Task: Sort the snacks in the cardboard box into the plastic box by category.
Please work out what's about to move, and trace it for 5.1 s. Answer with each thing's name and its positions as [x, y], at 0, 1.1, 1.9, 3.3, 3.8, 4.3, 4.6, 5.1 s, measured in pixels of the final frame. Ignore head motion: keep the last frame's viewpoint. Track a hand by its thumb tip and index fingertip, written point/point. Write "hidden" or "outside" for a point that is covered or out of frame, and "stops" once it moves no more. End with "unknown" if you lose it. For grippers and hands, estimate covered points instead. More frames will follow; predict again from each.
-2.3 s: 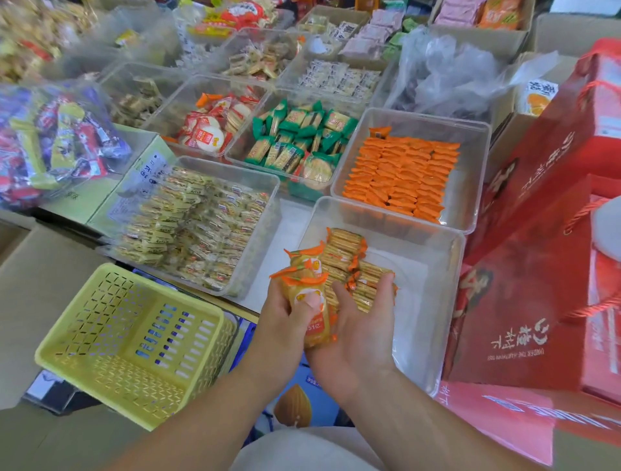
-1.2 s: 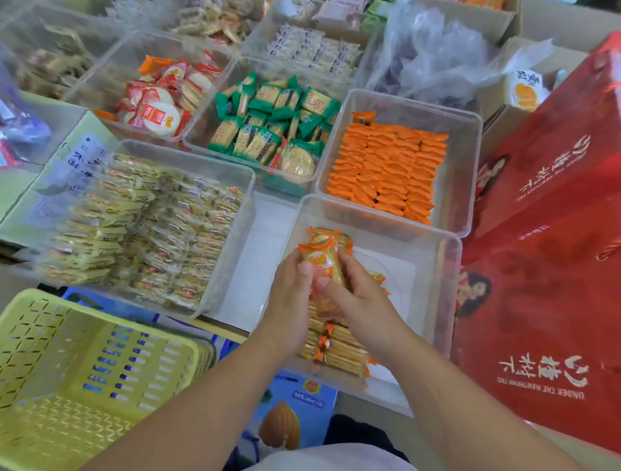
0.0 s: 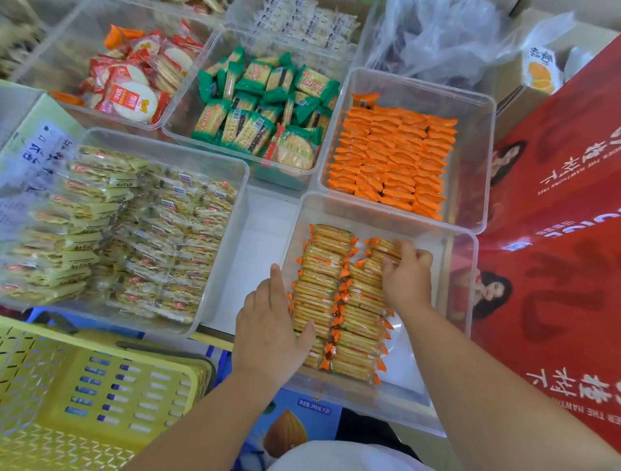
bunch of orange-edged biscuit packets: [385, 254] [372, 251] stops
left hand: [314, 316]/[270, 261] [317, 321]/[275, 263] [315, 318]/[273, 262] [316, 314]/[270, 262] [338, 342]/[338, 284] [340, 351]/[322, 279] [345, 352]/[335, 267] [343, 351]/[340, 274]
right hand: [389, 259]/[395, 243] [370, 239]/[393, 251] [349, 256]/[400, 244] [309, 316]/[319, 266] [385, 311]/[416, 303] [371, 305]/[374, 295] [372, 290]/[378, 274] [385, 247]/[391, 242]

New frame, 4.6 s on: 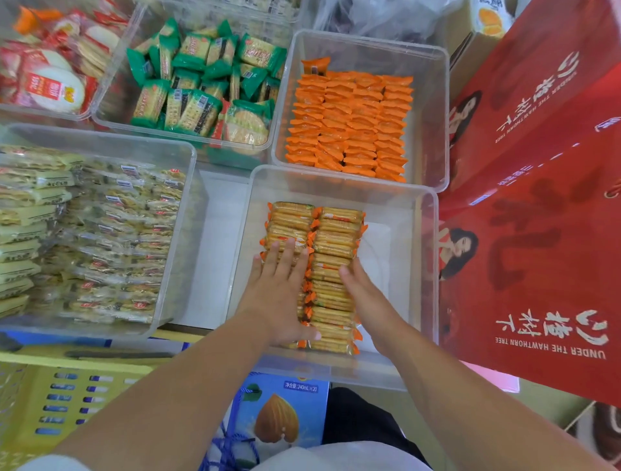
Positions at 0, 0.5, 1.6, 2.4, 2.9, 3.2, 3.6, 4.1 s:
clear plastic box of pale wrapped snacks: [84, 231] [84, 231] hidden [62, 232] [81, 227] [85, 228] [88, 230] [76, 233]
left hand: [323, 328]/[303, 244] [322, 328]/[310, 251] [295, 331]/[299, 264] outside outside outside outside outside
right hand: [341, 261]/[348, 246] [351, 217]/[359, 212] [322, 318]/[338, 292] outside/[26, 286] outside/[6, 258] outside/[41, 252] outside/[66, 145] outside/[59, 145]

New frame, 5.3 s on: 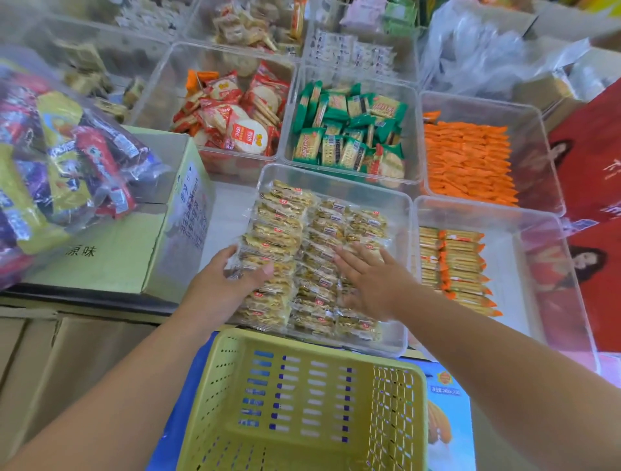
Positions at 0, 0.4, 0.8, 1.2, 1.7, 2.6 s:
left hand: [273, 265]/[240, 241] [268, 314]/[241, 284] [262, 308]/[231, 271] [263, 310]/[235, 273] [265, 316]/[242, 287] [238, 268]/[233, 263]
right hand: [339, 295]/[335, 253] [282, 315]/[307, 329] [314, 233]/[317, 252] [265, 189]/[269, 178] [263, 196]/[266, 182] [294, 218]/[301, 216]

